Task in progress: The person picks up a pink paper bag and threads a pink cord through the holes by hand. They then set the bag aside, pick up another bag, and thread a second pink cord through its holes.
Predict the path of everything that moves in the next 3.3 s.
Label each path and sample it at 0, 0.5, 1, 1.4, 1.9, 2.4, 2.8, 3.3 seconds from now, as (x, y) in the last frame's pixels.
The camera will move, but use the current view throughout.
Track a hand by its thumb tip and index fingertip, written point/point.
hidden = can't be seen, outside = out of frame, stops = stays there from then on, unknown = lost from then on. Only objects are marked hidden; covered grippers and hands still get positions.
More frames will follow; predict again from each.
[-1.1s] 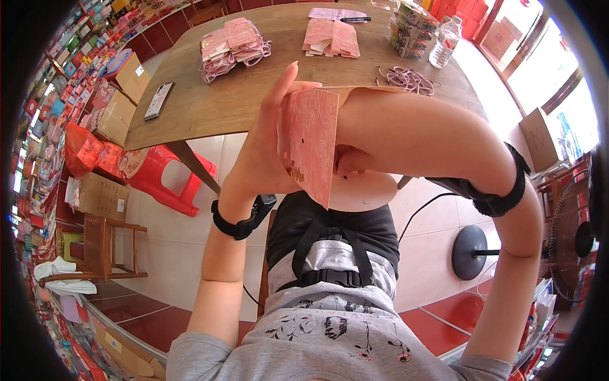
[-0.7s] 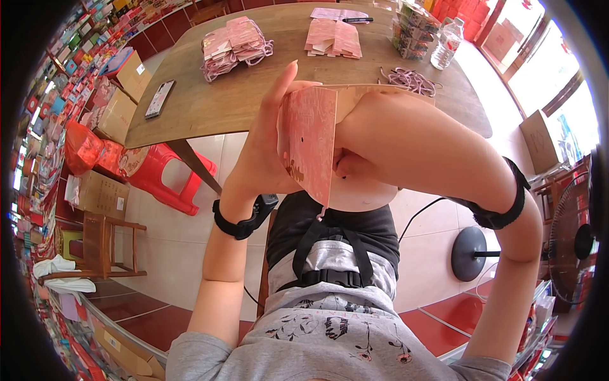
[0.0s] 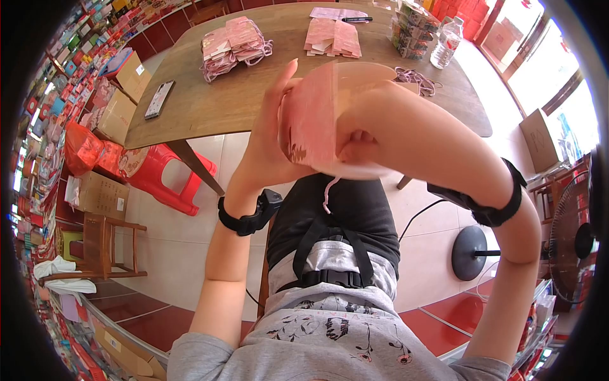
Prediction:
pink paper bag: (325, 122) (343, 116) (348, 121) (352, 124) (353, 114) (440, 64) (465, 68) (394, 78)
pink cord: (330, 189) (317, 155) (326, 171) (321, 169) (314, 166) (349, 138) (404, 77) hidden
left hand: (336, 162)/(292, 63) (326, 121)/(305, 95) (328, 132)/(329, 127) (328, 137)/(328, 137) (328, 129)/(325, 136) (369, 97)/(365, 104) (404, 72)/(404, 69) (392, 80)/(394, 66)
right hand: (356, 151)/(348, 145) (338, 111)/(336, 113) (336, 119)/(335, 121) (344, 129)/(339, 128) (350, 103)/(346, 116) (469, 56)/(461, 52) (495, 75)/(490, 69) (417, 53)/(412, 47)

